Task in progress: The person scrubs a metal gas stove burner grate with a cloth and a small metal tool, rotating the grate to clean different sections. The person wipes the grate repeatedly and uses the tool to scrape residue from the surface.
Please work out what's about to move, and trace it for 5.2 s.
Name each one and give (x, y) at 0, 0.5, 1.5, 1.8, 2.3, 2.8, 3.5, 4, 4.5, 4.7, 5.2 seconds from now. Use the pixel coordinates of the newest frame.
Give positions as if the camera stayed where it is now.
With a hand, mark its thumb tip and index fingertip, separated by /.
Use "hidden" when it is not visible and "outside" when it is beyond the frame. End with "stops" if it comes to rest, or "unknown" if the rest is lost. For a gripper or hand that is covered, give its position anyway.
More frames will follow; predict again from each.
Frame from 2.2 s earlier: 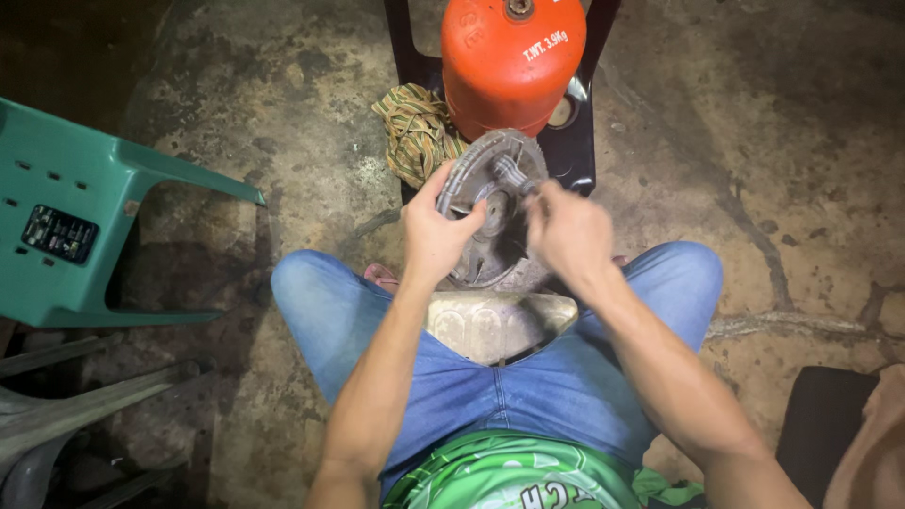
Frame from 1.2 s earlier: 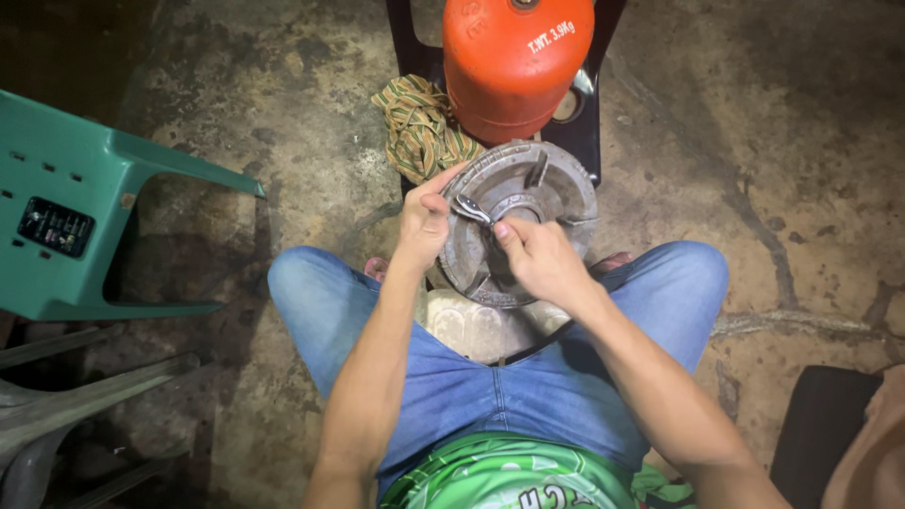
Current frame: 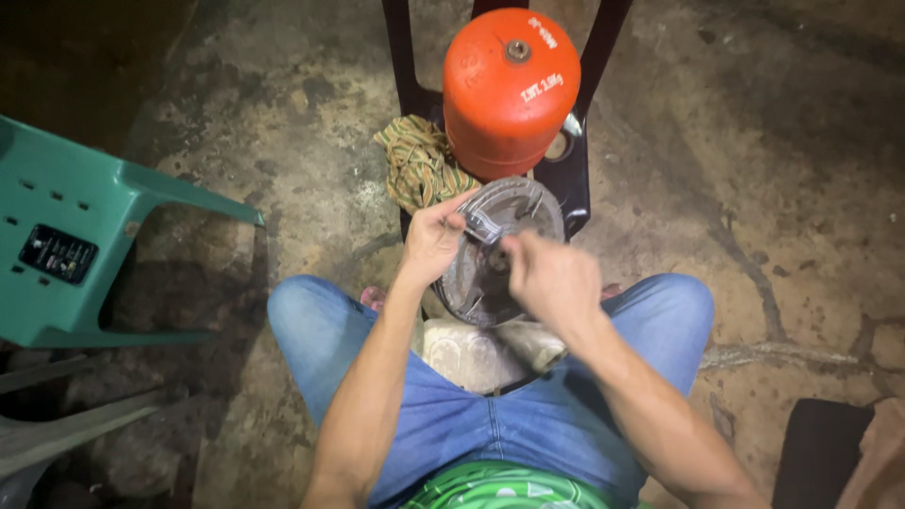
round metal stove burner grate: (499, 252) (496, 253) (495, 258) (496, 256) (496, 251) (490, 253) (491, 219) (489, 220) (497, 219) (497, 219) (488, 241)
black and white toothbrush: (501, 240) (503, 239) (504, 236) (518, 217) (506, 229) (506, 232) (496, 229) (526, 216) (498, 248) (506, 248) (538, 223)
left hand: (464, 215)/(474, 191) (464, 221)/(472, 195) (467, 229)/(473, 201) (469, 223)/(478, 198) (463, 222)/(473, 194) (492, 243)/(487, 212) (492, 252)/(480, 224) (492, 252)/(479, 209) (489, 250)/(480, 206) (489, 252)/(481, 207) (479, 241)/(474, 198)
right hand: (507, 243)/(520, 252) (511, 238)/(518, 245) (510, 242)/(512, 248) (522, 228)/(522, 236) (511, 236)/(513, 239) (512, 237)/(510, 245) (506, 236)/(513, 246) (528, 219)/(531, 232) (506, 254)/(512, 263) (514, 253)/(514, 257) (543, 227)/(539, 231)

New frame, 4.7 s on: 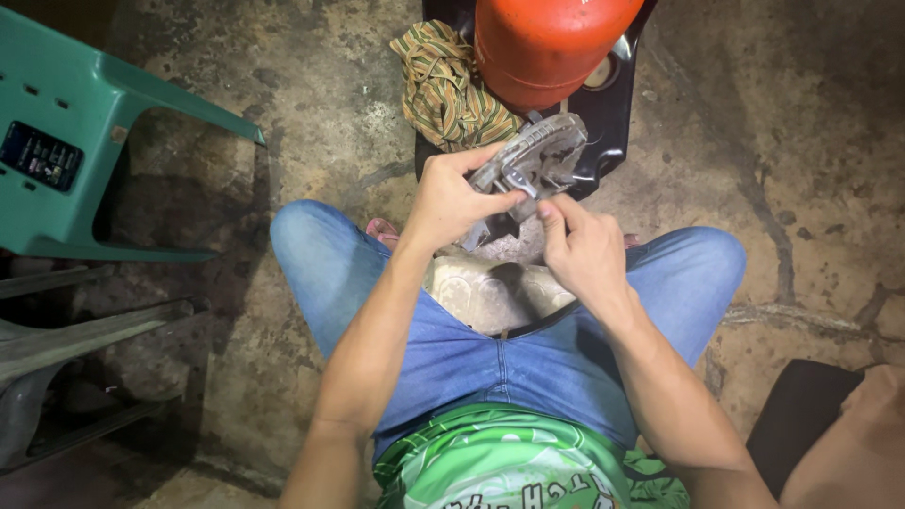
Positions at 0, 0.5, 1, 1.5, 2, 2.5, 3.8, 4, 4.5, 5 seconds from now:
round metal stove burner grate: (530, 161) (518, 186) (527, 129) (540, 185) (526, 180) (518, 165) (521, 134) (522, 132) (522, 136) (513, 130)
black and white toothbrush: (536, 197) (576, 170) (630, 133) (636, 127) (687, 122) (634, 131) (582, 146) (537, 152) (558, 131) (559, 149)
left hand: (517, 199)/(513, 145) (508, 186)/(507, 133) (452, 135)/(448, 104) (465, 137)/(488, 108) (478, 157)/(474, 125) (451, 150)/(450, 122) (444, 149)/(460, 144) (455, 155)/(470, 150) (461, 152)/(468, 169) (455, 148)/(460, 169)
right hand: (546, 203)/(544, 207) (582, 175)/(575, 180) (606, 154)/(596, 144) (615, 162)/(605, 140) (687, 121)/(665, 120) (631, 140)/(599, 133) (592, 166)/(600, 141) (543, 173)/(547, 153) (559, 155)/(563, 135) (564, 168)/(568, 150)

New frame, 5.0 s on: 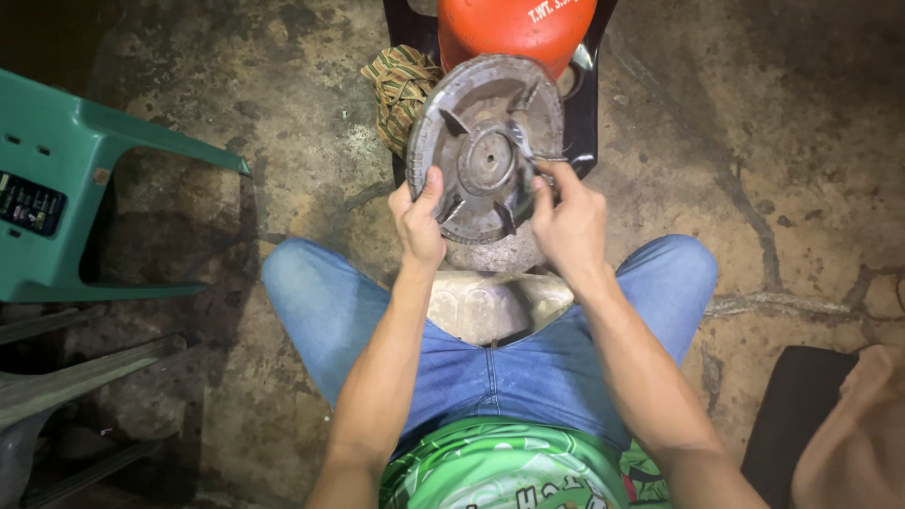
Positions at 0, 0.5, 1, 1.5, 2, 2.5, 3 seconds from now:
round metal stove burner grate: (486, 150) (482, 149) (457, 126) (457, 121) (437, 110) (436, 108) (448, 107)
black and white toothbrush: (532, 164) (532, 166) (507, 210) (504, 210) (510, 222) (499, 216) (495, 199)
left hand: (432, 171)/(440, 191) (432, 172)/(437, 199) (393, 154)/(407, 172) (383, 144)/(395, 162) (357, 136)/(377, 136) (356, 130)/(373, 115) (401, 140)/(411, 171)
right hand: (538, 181)/(540, 165) (538, 179)/(540, 175) (521, 219)/(517, 208) (517, 217)/(514, 212) (522, 226)/(517, 239) (507, 230)/(509, 222) (498, 211)/(504, 205)

